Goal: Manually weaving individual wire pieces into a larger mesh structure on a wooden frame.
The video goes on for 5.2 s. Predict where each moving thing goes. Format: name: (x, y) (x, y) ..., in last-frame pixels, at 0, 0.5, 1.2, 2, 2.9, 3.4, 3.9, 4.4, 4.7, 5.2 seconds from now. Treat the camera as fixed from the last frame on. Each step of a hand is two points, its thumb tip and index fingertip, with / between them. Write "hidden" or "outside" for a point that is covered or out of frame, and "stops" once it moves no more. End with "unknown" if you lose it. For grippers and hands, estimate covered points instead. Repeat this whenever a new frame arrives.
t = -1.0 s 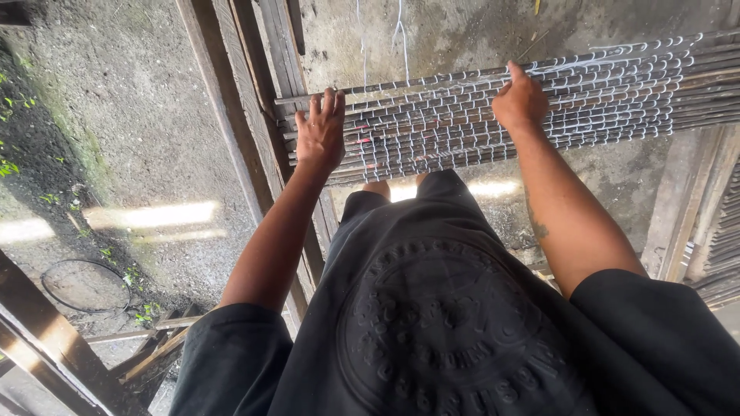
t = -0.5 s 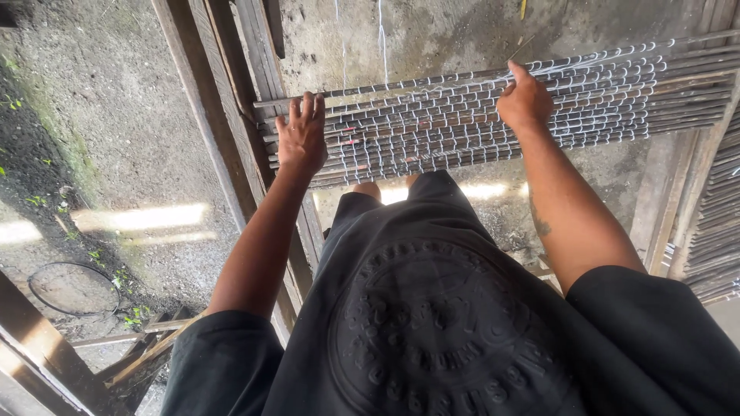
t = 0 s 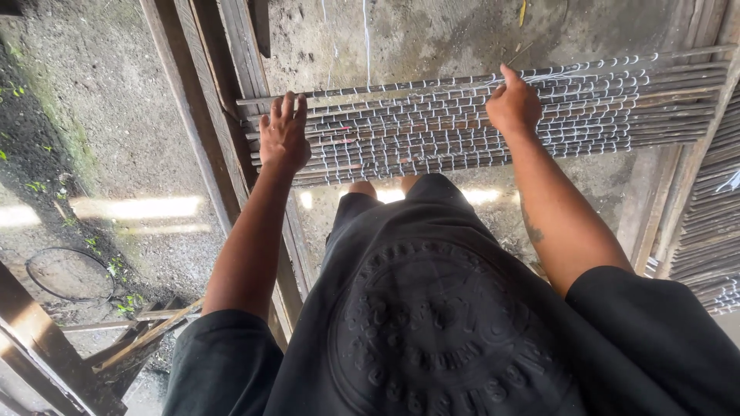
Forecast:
small bunch of white wire pieces: (539, 76) (538, 79) (538, 79) (552, 77) stops
right hand: (504, 91)/(504, 65) (485, 99)/(470, 74) (476, 101)/(460, 75) (518, 99)/(508, 69) (547, 94)/(548, 59) (548, 97)/(540, 66) (548, 89)/(541, 61) (561, 96)/(551, 64) (574, 97)/(565, 64) (565, 94)/(551, 67)

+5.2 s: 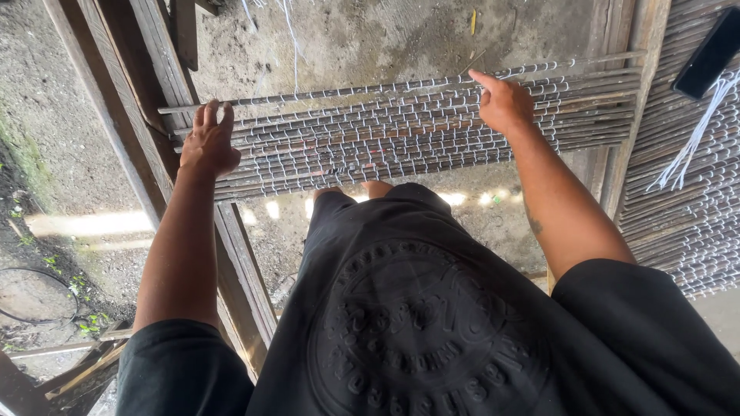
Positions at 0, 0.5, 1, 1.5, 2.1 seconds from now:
small bunch of white wire pieces: (481, 82) (497, 78) (499, 78) (498, 80) (505, 81)
right hand: (489, 97)/(475, 71) (526, 91)/(525, 57) (529, 97)/(522, 63) (522, 90)/(513, 59) (538, 100)/(539, 60)

